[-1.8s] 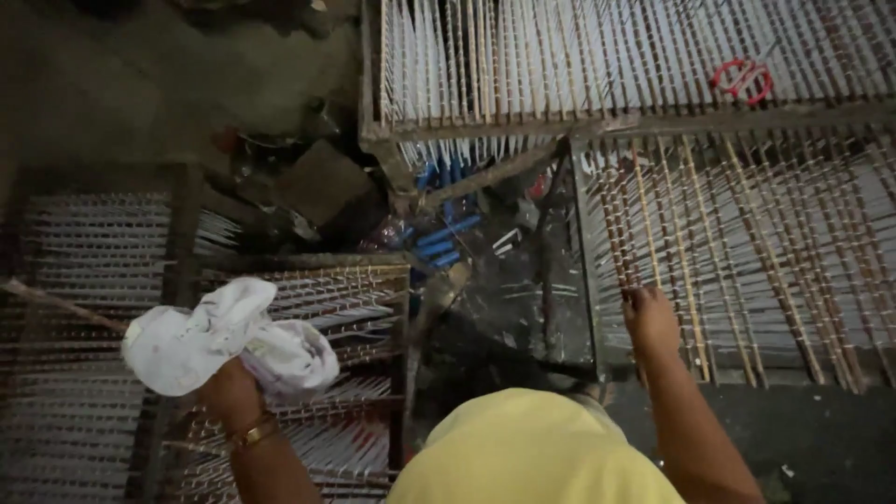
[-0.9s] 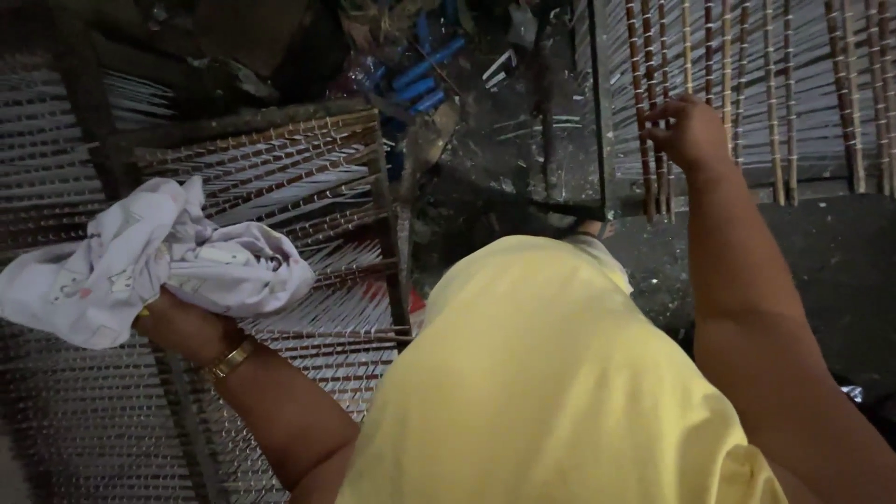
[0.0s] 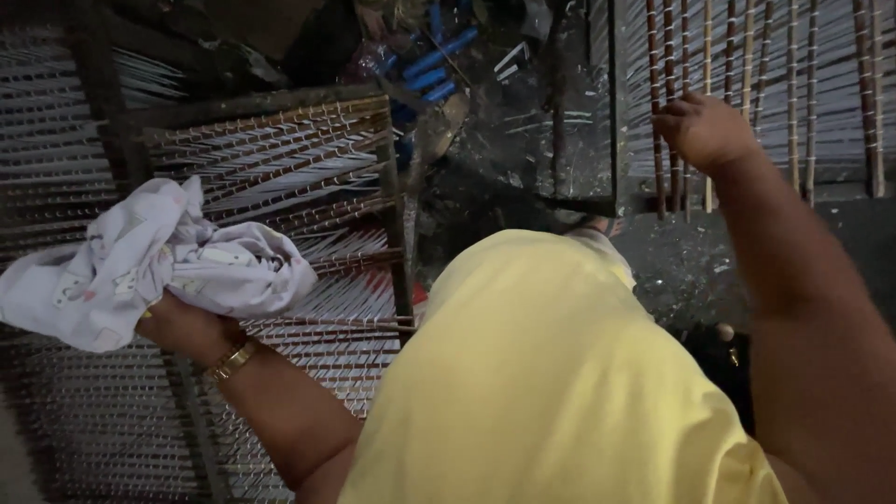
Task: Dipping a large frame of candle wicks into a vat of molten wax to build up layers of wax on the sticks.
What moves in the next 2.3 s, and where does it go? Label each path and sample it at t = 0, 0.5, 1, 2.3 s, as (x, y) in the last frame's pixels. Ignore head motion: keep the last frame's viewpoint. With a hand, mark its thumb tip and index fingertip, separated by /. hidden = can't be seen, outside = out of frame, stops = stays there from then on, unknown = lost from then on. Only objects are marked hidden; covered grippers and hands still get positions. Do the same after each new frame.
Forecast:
white patterned cloth: (154, 263) (162, 267) (160, 257) (252, 150)
bunch of dark brown rods with wicks: (669, 84) (669, 84) (669, 84) outside
left hand: (134, 254)/(99, 235) (145, 250)/(116, 240) (147, 237)/(98, 230) (248, 207)/(225, 194)
right hand: (668, 133)/(655, 118) (667, 143)/(655, 118) (671, 128)/(659, 111) (643, 104)/(654, 107)

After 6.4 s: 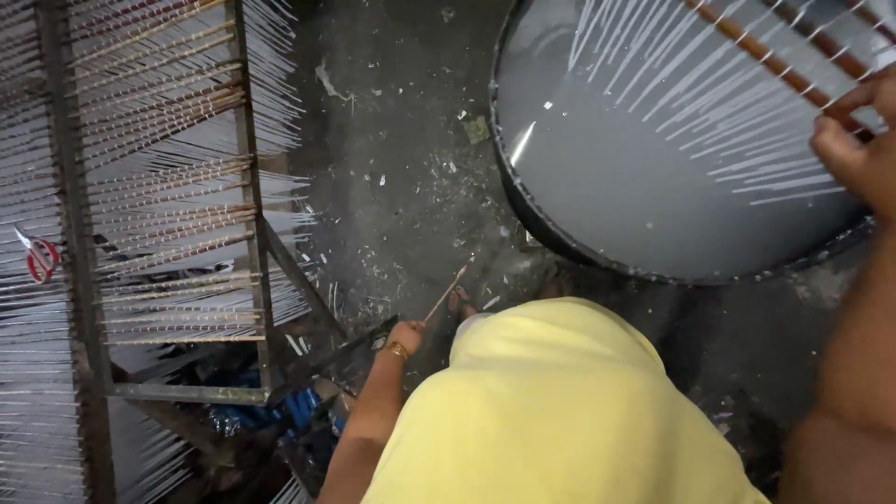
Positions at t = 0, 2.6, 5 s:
wax-coated wooden stick: (444, 297) (421, 131) (771, 181)
left hand: (420, 325)/(429, 326) (396, 247)/(408, 233) (642, 221)/(656, 198)

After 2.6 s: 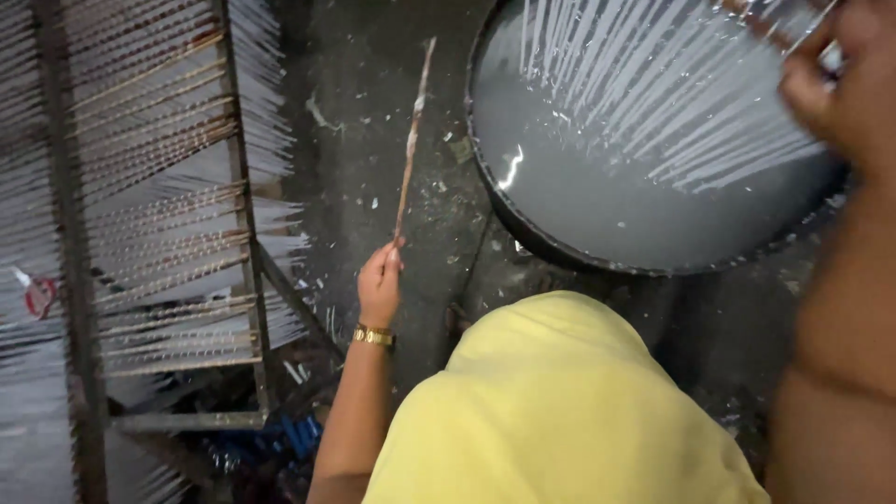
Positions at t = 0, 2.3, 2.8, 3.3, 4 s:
wax-coated wooden stick: (413, 143) (739, 161) (667, 201) (513, 276) (465, 280)
bunch of dark brown rods with wicks: (777, 21) hidden hidden (724, 49) (612, 109)
left hand: (395, 254)/(406, 240) (625, 207)/(636, 186) (590, 231)/(591, 226) (453, 305)/(452, 315) (409, 352)/(419, 341)

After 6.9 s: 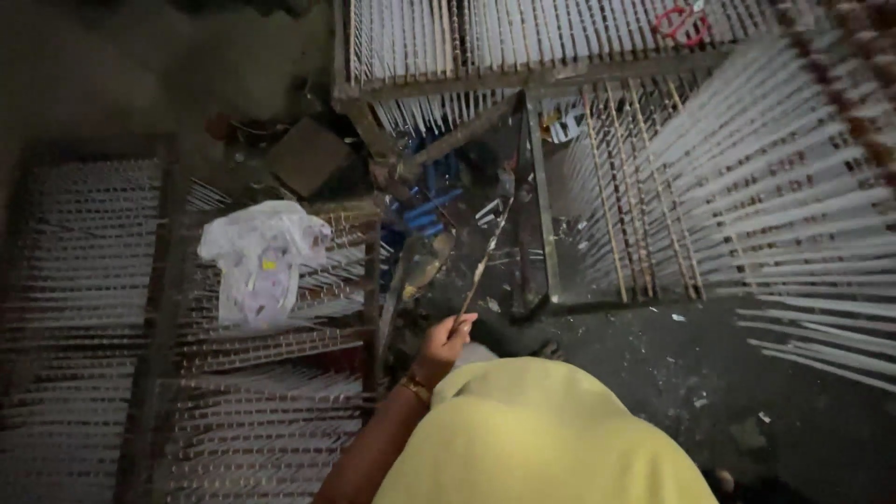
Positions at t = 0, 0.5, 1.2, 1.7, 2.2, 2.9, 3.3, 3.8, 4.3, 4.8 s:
wax-coated wooden stick: (483, 262) (456, 144) (452, 131) (450, 138) (442, 122) (434, 120) (452, 166) (486, 206) (451, 255) (412, 270)
bunch of dark brown rods with wicks: hidden hidden (612, 106) (566, 169) (564, 176) (556, 176) (556, 206) stops
bunch of light bamboo rods with wicks: (623, 189) (623, 189) (623, 189) (623, 189) (623, 189) (623, 189) (623, 189) (615, 159) (619, 166) (619, 168)
left hand: (468, 325)/(476, 317) (442, 201)/(454, 201) (429, 181)/(440, 192) (431, 188)/(441, 200) (424, 175)/(434, 187) (428, 179)/(441, 185) (435, 201)/(448, 200) (469, 271)/(479, 271) (441, 313)/(454, 313) (407, 330)/(422, 333)

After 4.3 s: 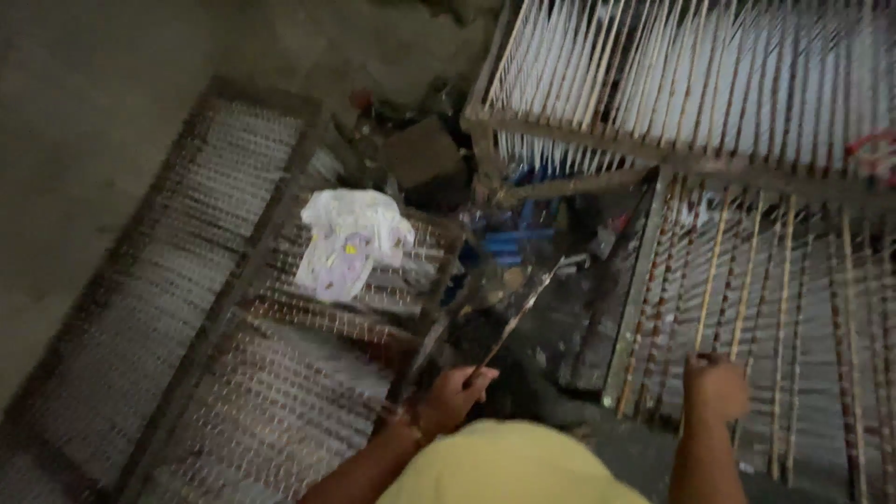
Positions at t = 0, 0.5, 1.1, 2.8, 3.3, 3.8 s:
wax-coated wooden stick: (519, 315) (476, 313) (452, 306) outside outside outside
bunch of light bamboo rods with wicks: (742, 287) (690, 281) (659, 287) hidden hidden hidden
left hand: (487, 371)/(500, 372) (449, 370)/(462, 376) (425, 363)/(444, 364) outside outside outside

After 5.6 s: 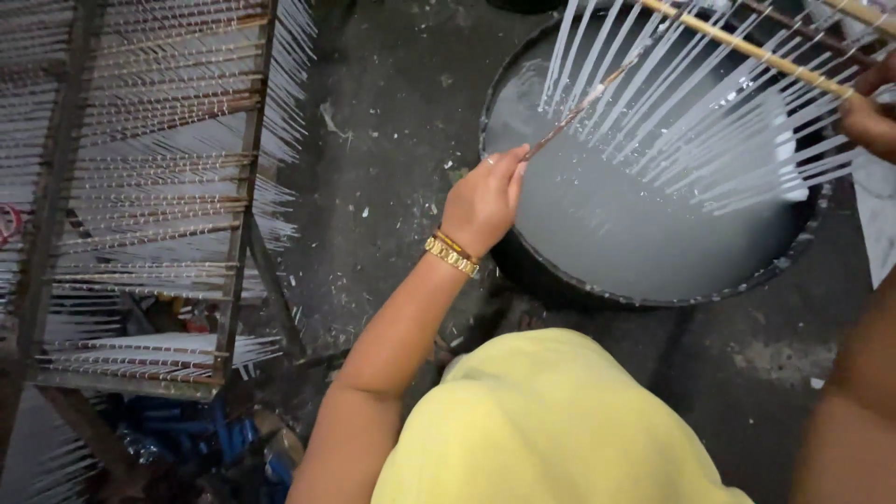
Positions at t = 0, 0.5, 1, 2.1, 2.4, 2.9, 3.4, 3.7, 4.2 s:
wax-coated wooden stick: (595, 92) (642, 88) (578, 119) (507, 200) (654, 159) (681, 145) (697, 103) (697, 100) (726, 91)
bunch of light bamboo rods with wicks: (777, 35) (818, 26) (745, 95) (678, 112) (758, 71) (753, 67) (739, 42) (737, 45) hidden
left hand: (522, 171)/(525, 150) (549, 172)/(554, 145) (523, 191)/(534, 166) (453, 262)/(463, 246) (564, 220)/(572, 196) (583, 218)/(589, 192) (598, 175)/(603, 149) (593, 175)/(600, 154) (636, 153)/(643, 125)
right hand: (830, 96)/(854, 85) (847, 82)/(870, 75) (811, 101)/(816, 97) (726, 172)/(736, 154) (819, 124)/(829, 116) (814, 125)/(832, 109) (835, 121)/(830, 103) (818, 130)/(827, 109) unknown

